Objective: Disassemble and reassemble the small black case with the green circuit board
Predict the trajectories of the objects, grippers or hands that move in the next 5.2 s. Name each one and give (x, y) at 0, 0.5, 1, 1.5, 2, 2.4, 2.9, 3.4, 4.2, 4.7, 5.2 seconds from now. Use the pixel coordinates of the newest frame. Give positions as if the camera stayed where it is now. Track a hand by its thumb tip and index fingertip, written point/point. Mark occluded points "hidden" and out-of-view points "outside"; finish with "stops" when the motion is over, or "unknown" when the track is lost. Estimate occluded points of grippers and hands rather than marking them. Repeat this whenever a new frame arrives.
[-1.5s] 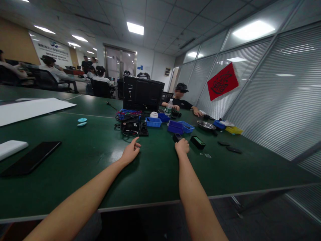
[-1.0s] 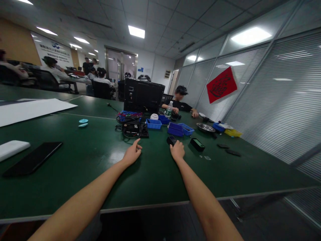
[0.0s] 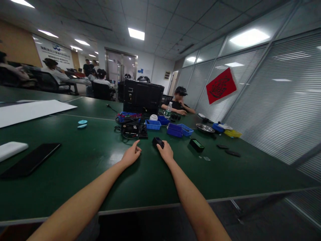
small black plastic case: (158, 143) (164, 144) (161, 144) (156, 146) (154, 146) (150, 147) (149, 146) (140, 148) (128, 147) (90, 137) (88, 137)
green circuit board with small screen: (159, 141) (160, 145) hidden hidden hidden (150, 144) (150, 144) (140, 146) (128, 145) (89, 135) (88, 135)
left hand: (139, 152)/(140, 141) (140, 152)/(140, 141) (140, 152)/(140, 141) (140, 152)/(140, 141) (140, 152)/(140, 141) (140, 152)/(140, 141) (140, 152)/(140, 141) (144, 150)/(140, 139) (129, 151)/(128, 140) (94, 139)/(81, 133) (91, 137)/(85, 134)
right hand: (159, 144)/(162, 142) (164, 143)/(168, 141) (163, 149)/(165, 142) (155, 150)/(158, 142) (155, 151)/(158, 141) (149, 153)/(153, 143) (148, 154)/(152, 143) (150, 146)/(148, 144) (159, 144)/(157, 144) stops

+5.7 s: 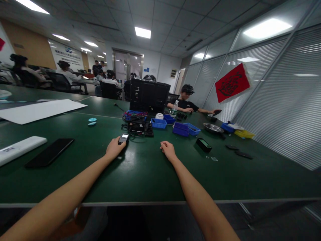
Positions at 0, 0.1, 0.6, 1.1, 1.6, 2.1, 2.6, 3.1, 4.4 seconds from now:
small black plastic case: (123, 141) (128, 141) (156, 147) (165, 143) (181, 136) (162, 145) (161, 144) (157, 149) (158, 152)
green circuit board with small screen: (123, 139) (128, 139) (157, 144) (165, 141) (173, 143) (173, 143) (173, 142) (172, 141) (175, 142)
left hand: (125, 142)/(120, 137) (130, 142)/(126, 138) (157, 156)/(156, 145) (152, 154)/(154, 146) (152, 153)/(154, 147) (153, 153)/(152, 142) stops
right hand: (162, 144)/(160, 144) (162, 144)/(160, 144) (158, 145)/(161, 140) (165, 145)/(170, 140) (183, 136)/(183, 135) (168, 141)/(162, 146) (164, 144)/(169, 141) (173, 139)/(173, 141) (177, 146)/(181, 142)

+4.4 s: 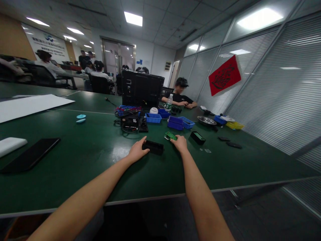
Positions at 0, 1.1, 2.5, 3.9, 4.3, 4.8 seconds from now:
small black plastic case: (153, 147) (153, 148) (154, 147) (168, 140) (159, 139) (153, 139)
green circuit board with small screen: (171, 137) (171, 137) (154, 140) (169, 136) (156, 137) (151, 138)
right hand: (172, 140)/(176, 136) (171, 139)/(175, 137) (157, 144)/(156, 139) (169, 137)/(172, 140) (159, 142)/(163, 135) (152, 146)/(154, 137)

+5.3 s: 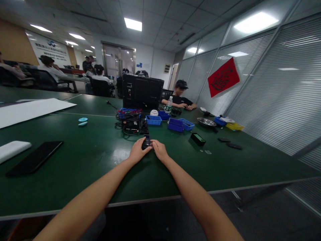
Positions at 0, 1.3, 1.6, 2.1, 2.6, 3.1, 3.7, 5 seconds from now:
small black plastic case: (146, 143) (85, 138) (76, 136) (96, 138) (129, 143) (150, 146) (152, 147) (152, 146)
green circuit board with small screen: (146, 141) (85, 136) (76, 133) (95, 135) (128, 140) (150, 144) (151, 144) (152, 144)
left hand: (150, 147)/(146, 137) (90, 140)/(77, 134) (82, 137)/(71, 136) (99, 140)/(90, 136) (131, 147)/(126, 143) (153, 153)/(147, 146) (154, 155)/(149, 144) (154, 154)/(150, 144)
right hand: (154, 143)/(150, 141) (159, 142)/(156, 140) (159, 142)/(156, 140) (159, 142)/(156, 140) (158, 142)/(156, 141) (162, 138)/(160, 138) (163, 138)/(162, 138) (164, 134)/(163, 134)

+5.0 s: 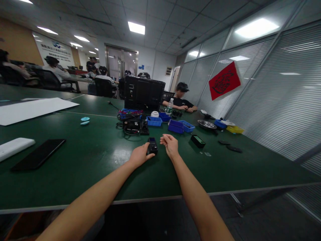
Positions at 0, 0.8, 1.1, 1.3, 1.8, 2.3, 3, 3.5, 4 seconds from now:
small black plastic case: (152, 147) (152, 146) (152, 146) (152, 146) (151, 144) (167, 140) (180, 132) (159, 141) (159, 142)
green circuit board with small screen: (152, 145) (153, 144) (153, 144) (153, 144) (151, 141) (168, 138) (171, 140) stops
left hand: (154, 155)/(150, 145) (135, 135)/(143, 139) (130, 134)/(142, 138) (133, 134)/(142, 138) (136, 136)/(137, 142) (135, 135)/(137, 141) stops
right hand: (164, 135)/(164, 135) (163, 136)/(164, 136) (166, 135)/(167, 137) (165, 136)/(166, 135) (148, 147)/(154, 138) (166, 144)/(172, 138) (178, 134)/(185, 130) (166, 136)/(163, 141) (164, 138)/(164, 142)

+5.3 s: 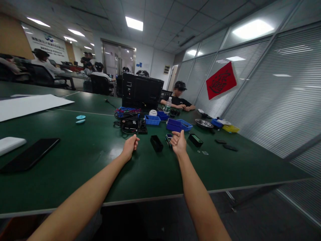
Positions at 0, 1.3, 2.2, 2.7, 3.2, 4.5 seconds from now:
left hand: (137, 135)/(139, 140) (137, 136)/(138, 143) (141, 137)/(138, 144) (142, 137)/(140, 143) (140, 135)/(139, 143) (167, 180)/(169, 180)
right hand: (183, 130)/(172, 132) (148, 144)/(139, 136) (151, 141)/(142, 134) (154, 142)/(144, 133) (154, 145)/(143, 134) (180, 131)/(184, 126)

